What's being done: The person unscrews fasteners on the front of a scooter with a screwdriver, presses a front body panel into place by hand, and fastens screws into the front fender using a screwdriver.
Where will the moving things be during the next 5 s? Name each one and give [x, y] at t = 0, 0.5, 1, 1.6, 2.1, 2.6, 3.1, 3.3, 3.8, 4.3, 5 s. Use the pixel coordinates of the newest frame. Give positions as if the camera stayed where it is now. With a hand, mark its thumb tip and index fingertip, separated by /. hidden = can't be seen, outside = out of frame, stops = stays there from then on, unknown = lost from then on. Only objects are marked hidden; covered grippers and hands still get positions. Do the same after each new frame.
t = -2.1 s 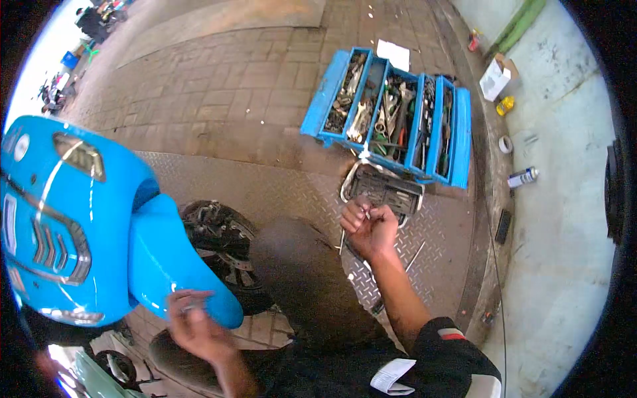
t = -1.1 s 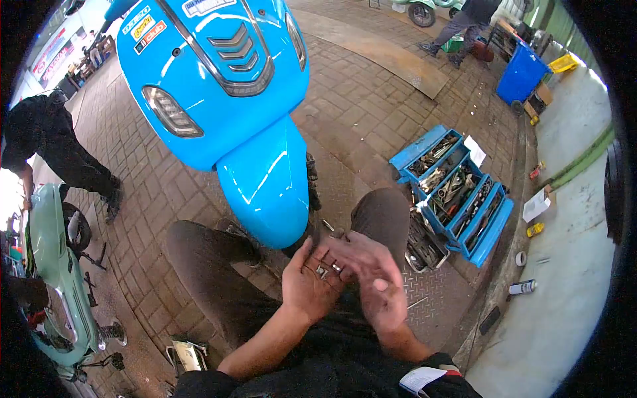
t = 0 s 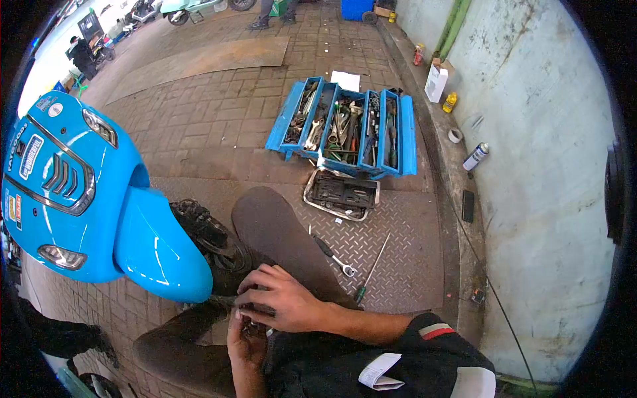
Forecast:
black slotted plastic panel: [343, 192] [343, 192] [347, 196] [368, 207] [377, 212] [387, 200] [390, 208] [375, 208] [339, 207] [332, 208] [329, 201]
handful of small silver screws: [249, 328] [202, 317] [184, 321] [193, 304] [194, 313] [194, 322] [194, 313] [197, 311] [205, 273] [211, 273] hidden
left hand: [232, 312]/[245, 300] [196, 316]/[198, 312] [188, 312]/[189, 305] [188, 302]/[195, 284] [196, 315]/[193, 295] [189, 309]/[190, 297] [188, 309]/[195, 295] [194, 301]/[192, 294] [188, 266]/[202, 252] [195, 268]/[212, 249] [185, 270]/[202, 251]
right hand: [250, 312]/[244, 303] [348, 195]/[353, 192] [371, 200]/[379, 205] [391, 214]/[398, 215] [400, 223]/[402, 225] [409, 214]/[410, 215] [410, 220]/[410, 221] [396, 218]/[395, 219] [358, 222]/[353, 223] [344, 231]/[344, 235] [211, 279]/[205, 267]

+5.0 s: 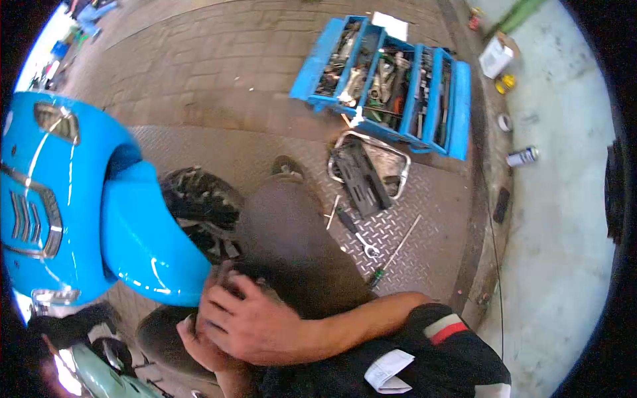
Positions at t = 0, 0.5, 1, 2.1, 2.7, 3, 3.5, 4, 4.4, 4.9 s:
long screwdriver with green and black handle: [395, 253] [395, 253] [395, 253] [395, 253] [395, 253] [395, 253] [395, 253] [396, 246] [405, 233] [437, 174]
handful of small silver screws: hidden hidden [221, 309] [215, 298] [239, 325] [275, 362] [243, 365] hidden hidden hidden
left hand: [190, 316]/[209, 295] [184, 318]/[208, 289] [182, 301]/[203, 268] [210, 286]/[211, 265] [222, 319]/[233, 301] [254, 347]/[270, 331] [225, 355]/[232, 342] [191, 347]/[189, 332] [174, 296]/[176, 287] [192, 270]/[193, 259]
right hand: [227, 340]/[216, 322] [216, 326]/[215, 307] [271, 265]/[272, 252] [385, 170]/[382, 169] [381, 184]/[381, 179] [288, 369]/[283, 369] [294, 363]/[286, 355] [373, 273]/[386, 265] [382, 264]/[395, 259] [406, 249]/[424, 218]

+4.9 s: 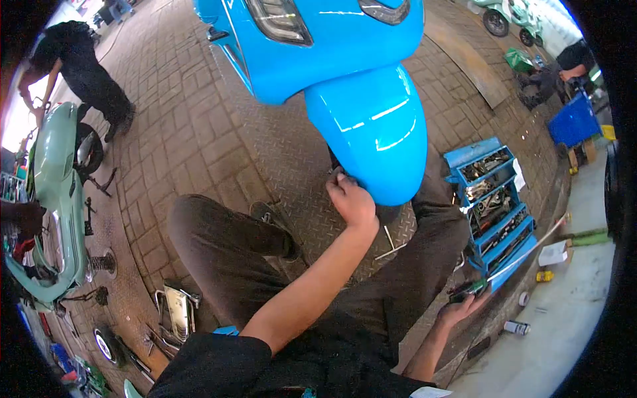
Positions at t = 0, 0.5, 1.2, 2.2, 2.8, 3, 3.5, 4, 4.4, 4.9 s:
long screwdriver with green and black handle: [508, 267] [300, 223] [177, 165] [225, 180] [282, 203] [285, 202] [306, 216] [320, 186] [327, 163] [339, 166]
handful of small silver screws: hidden [295, 190] hidden [198, 164] [224, 154] [227, 153] [252, 153] [285, 150] [300, 146] [299, 146]
left hand: [338, 176]/[339, 170] [285, 169]/[287, 169] [166, 141]/[174, 136] [190, 144]/[194, 141] [217, 138]/[226, 130] [222, 134]/[231, 128] [252, 133]/[259, 128] [284, 129]/[293, 129] [301, 126]/[309, 126] [305, 123]/[310, 126]
right hand: [469, 294]/[483, 286] [340, 291]/[338, 252] [294, 87]/[282, 85] [250, 230]/[256, 218] [320, 258]/[325, 240] [324, 256]/[327, 240] [341, 260]/[336, 256] [339, 233]/[345, 223] [341, 210]/[345, 199] [351, 206]/[354, 189]

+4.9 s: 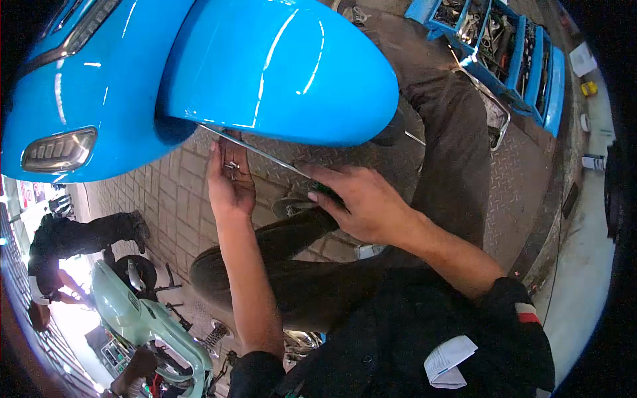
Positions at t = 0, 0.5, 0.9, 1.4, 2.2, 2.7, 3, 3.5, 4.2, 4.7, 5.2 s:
long screwdriver with green and black handle: [273, 160] [263, 158] [256, 158] [269, 169] [275, 168] [271, 174] [270, 176] [271, 174] [278, 165] [280, 159] [278, 159]
left hand: [212, 144]/[226, 133] [210, 147]/[223, 137] [219, 150]/[231, 141] [224, 144]/[230, 143] [219, 135]/[228, 133] [211, 135]/[220, 133] [206, 132]/[215, 132] [208, 136]/[220, 132] [212, 133]/[219, 144] [210, 133]/[218, 149] [212, 134]/[220, 150]
right hand: [317, 198]/[308, 171] [303, 192]/[293, 167] [295, 192]/[285, 164] [305, 213]/[308, 172] [333, 201]/[321, 197] [324, 222]/[332, 191] [318, 223]/[328, 189] [324, 203]/[332, 195] [337, 207]/[337, 177] [350, 180]/[347, 165] [356, 187]/[361, 152]

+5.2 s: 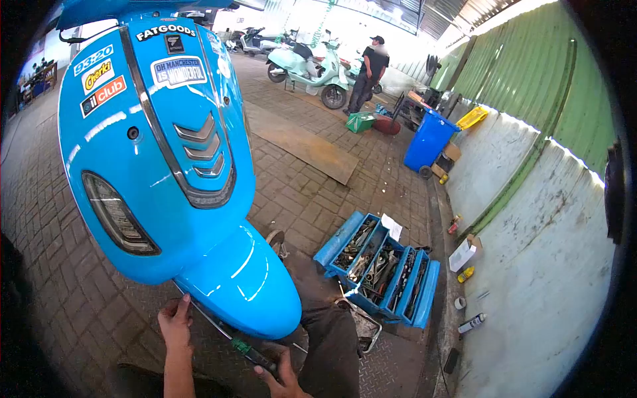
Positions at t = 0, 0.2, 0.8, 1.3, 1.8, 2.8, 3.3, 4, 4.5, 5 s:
long screwdriver with green and black handle: [224, 332] [224, 333] [224, 331] [221, 333] [222, 331] [222, 333] [222, 333] [214, 327] [215, 327] [241, 351]
left hand: [185, 295]/[183, 308] [186, 295]/[185, 307] [186, 297]/[182, 303] [186, 295]/[184, 303] [185, 295]/[182, 301] [190, 300]/[188, 313] [189, 297]/[187, 310] [188, 297]/[188, 308] [175, 308]/[187, 309] [180, 320]/[182, 313]
right hand: [272, 359]/[273, 343] [258, 357]/[252, 354] [263, 354]/[256, 354] [255, 353]/[254, 347] [247, 358]/[252, 339] [261, 347]/[254, 345] [259, 363]/[256, 359] [235, 352]/[242, 344] [241, 343]/[245, 350] [273, 375]/[269, 380]

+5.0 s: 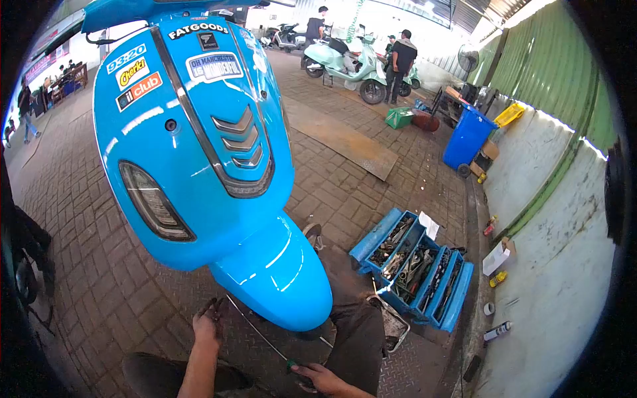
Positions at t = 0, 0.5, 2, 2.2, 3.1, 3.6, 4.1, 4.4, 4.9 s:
long screwdriver with green and black handle: [267, 340] [265, 334] [261, 348] [256, 347] [231, 312] [239, 314] [241, 318] stops
left hand: [210, 307]/[213, 300] [202, 301]/[205, 298] [197, 291]/[202, 291] [199, 291]/[205, 292] [216, 294]/[220, 293] [219, 292]/[219, 292] [215, 288]/[214, 289] [211, 286]/[211, 286] [208, 288]/[212, 288]
right hand: [295, 366]/[290, 371] [302, 369]/[305, 369] [317, 374]/[308, 384] [297, 380]/[300, 382] [256, 346]/[260, 339] [281, 344]/[277, 347] [278, 343]/[281, 340] [281, 343]/[273, 344] [286, 340]/[275, 343]

